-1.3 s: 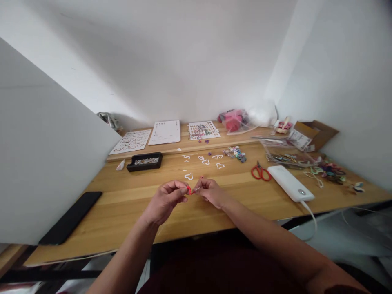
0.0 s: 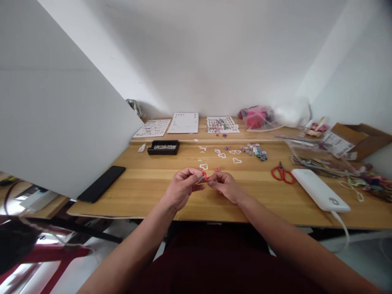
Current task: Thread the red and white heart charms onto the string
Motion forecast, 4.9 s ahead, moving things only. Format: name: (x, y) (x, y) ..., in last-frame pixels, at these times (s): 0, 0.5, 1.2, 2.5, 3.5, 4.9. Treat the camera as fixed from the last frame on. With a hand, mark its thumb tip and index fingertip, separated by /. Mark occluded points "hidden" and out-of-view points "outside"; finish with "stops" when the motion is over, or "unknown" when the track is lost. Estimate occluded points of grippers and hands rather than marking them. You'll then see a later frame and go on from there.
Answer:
red and white heart charm: (205, 176) (203, 169) (202, 170) (195, 162) (208, 162) (213, 168)
left hand: (202, 174)/(199, 177) (202, 168)/(199, 172) (201, 168)/(199, 172) (195, 160)/(191, 163) (208, 161)/(204, 163) (212, 166)/(211, 168)
right hand: (207, 182)/(214, 185) (205, 185)/(214, 187) (206, 183)/(214, 187) (209, 180)/(212, 184) (207, 168)/(213, 159) (216, 164)/(217, 169)

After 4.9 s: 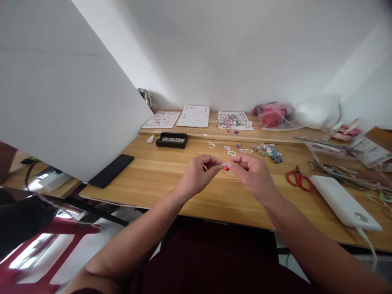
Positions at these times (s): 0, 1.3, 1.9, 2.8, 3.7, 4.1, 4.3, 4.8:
thin red string: hidden hidden (230, 164) (225, 168) stops
right hand: (228, 163)/(229, 168) (230, 168)/(228, 168) (230, 160)/(230, 163) (223, 171)/(226, 176) (225, 160)/(227, 162) (226, 168)/(233, 171) (226, 171)/(231, 176) (234, 168)/(233, 170)

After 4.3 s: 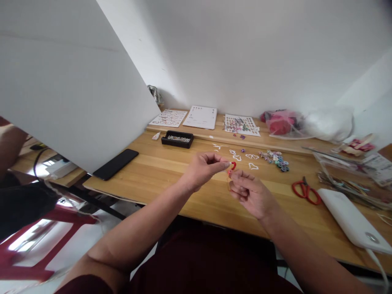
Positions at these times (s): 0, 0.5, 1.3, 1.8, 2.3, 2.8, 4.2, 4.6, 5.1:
red and white heart charm: (233, 165) (234, 174) (233, 166) (237, 180) (234, 168) (232, 166) (240, 160) (237, 155) (236, 156)
left hand: (232, 164)/(227, 165) (233, 171)/(229, 173) (232, 164)/(227, 166) (236, 177)/(232, 178) (234, 166)/(228, 167) (232, 164)/(227, 167) (240, 158)/(233, 160) (237, 154)/(231, 157) (235, 155)/(231, 157)
right hand: (232, 176)/(237, 181) (242, 173)/(240, 175) (232, 179)/(236, 186) (239, 168)/(238, 171) (235, 179)/(239, 183) (234, 181)/(237, 189) (235, 170)/(238, 173) (232, 167)/(235, 171) (239, 156)/(237, 157)

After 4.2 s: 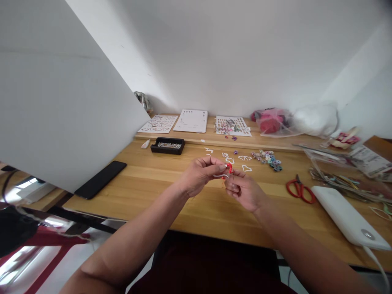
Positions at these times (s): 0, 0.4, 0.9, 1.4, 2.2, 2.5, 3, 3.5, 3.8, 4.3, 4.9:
red and white heart charm: (229, 167) (226, 162) (226, 161) (227, 164) (229, 162) (229, 164) (226, 162) (221, 163) (222, 170) (227, 188) (225, 156)
thin red string: (227, 178) (226, 174) hidden hidden hidden hidden hidden (223, 172) (225, 178) (225, 172) (226, 165)
left hand: (228, 166)/(222, 168) (226, 161)/(221, 163) (225, 160)/(221, 163) (227, 165)/(225, 167) (228, 163)/(224, 166) (228, 164)/(224, 167) (224, 161)/(221, 165) (220, 163)/(216, 167) (221, 168)/(217, 171) (225, 186)/(223, 187) (223, 154)/(218, 157)
right hand: (226, 177)/(230, 179) (224, 173)/(227, 177) (229, 162)/(228, 162) (228, 163)/(229, 168) (229, 165)/(230, 168) (229, 165)/(229, 169) (230, 164)/(229, 162) (225, 176)/(225, 182) (230, 183)/(226, 184) (228, 173)/(227, 176) (224, 166)/(228, 169)

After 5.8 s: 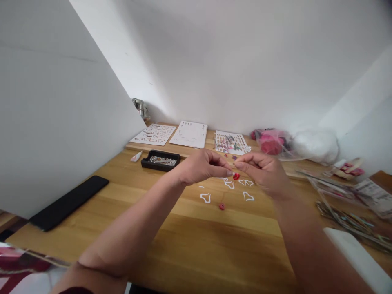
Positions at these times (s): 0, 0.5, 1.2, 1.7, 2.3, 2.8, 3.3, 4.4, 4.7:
red and white heart charm: (236, 176) (226, 143) (228, 164) (230, 160) (224, 162) (230, 163) (221, 152) (223, 152) (224, 164)
thin red string: (225, 189) (220, 179) (231, 184) (224, 184) (228, 184) (221, 184) (221, 180) (220, 181) (228, 185)
left hand: (233, 174)/(231, 174) (224, 142)/(220, 146) (226, 162)/(224, 163) (228, 158)/(224, 160) (223, 159)/(220, 161) (228, 162)/(224, 163) (221, 150)/(217, 152) (222, 150)/(217, 153) (223, 163)/(221, 164)
right hand: (234, 162)/(235, 166) (227, 151)/(231, 156) (232, 156)/(231, 159) (228, 157)/(229, 160) (229, 159)/(230, 163) (228, 159)/(229, 161) (224, 158)/(228, 164) (222, 159)/(226, 165) (226, 160)/(229, 166)

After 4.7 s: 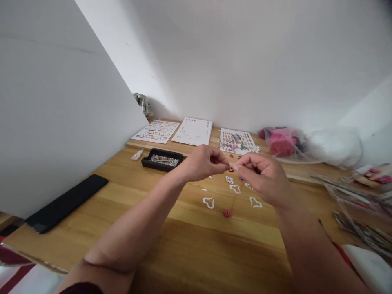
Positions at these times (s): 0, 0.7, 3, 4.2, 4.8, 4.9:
red and white heart charm: (231, 169) (231, 156) (254, 164) (236, 176) (241, 171) (239, 167)
thin red string: (235, 194) (228, 191) (236, 198) (227, 193) (228, 191) (226, 190)
left hand: (230, 169)/(228, 169) (230, 155)/(223, 157) (252, 159)/(243, 164) (234, 173)/(231, 176) (238, 170)/(235, 170) (236, 166)/(233, 167)
right hand: (234, 166)/(237, 172) (229, 167)/(233, 170) (246, 168)/(248, 175) (237, 167)/(237, 174) (239, 162)/(242, 168) (237, 164)/(240, 166)

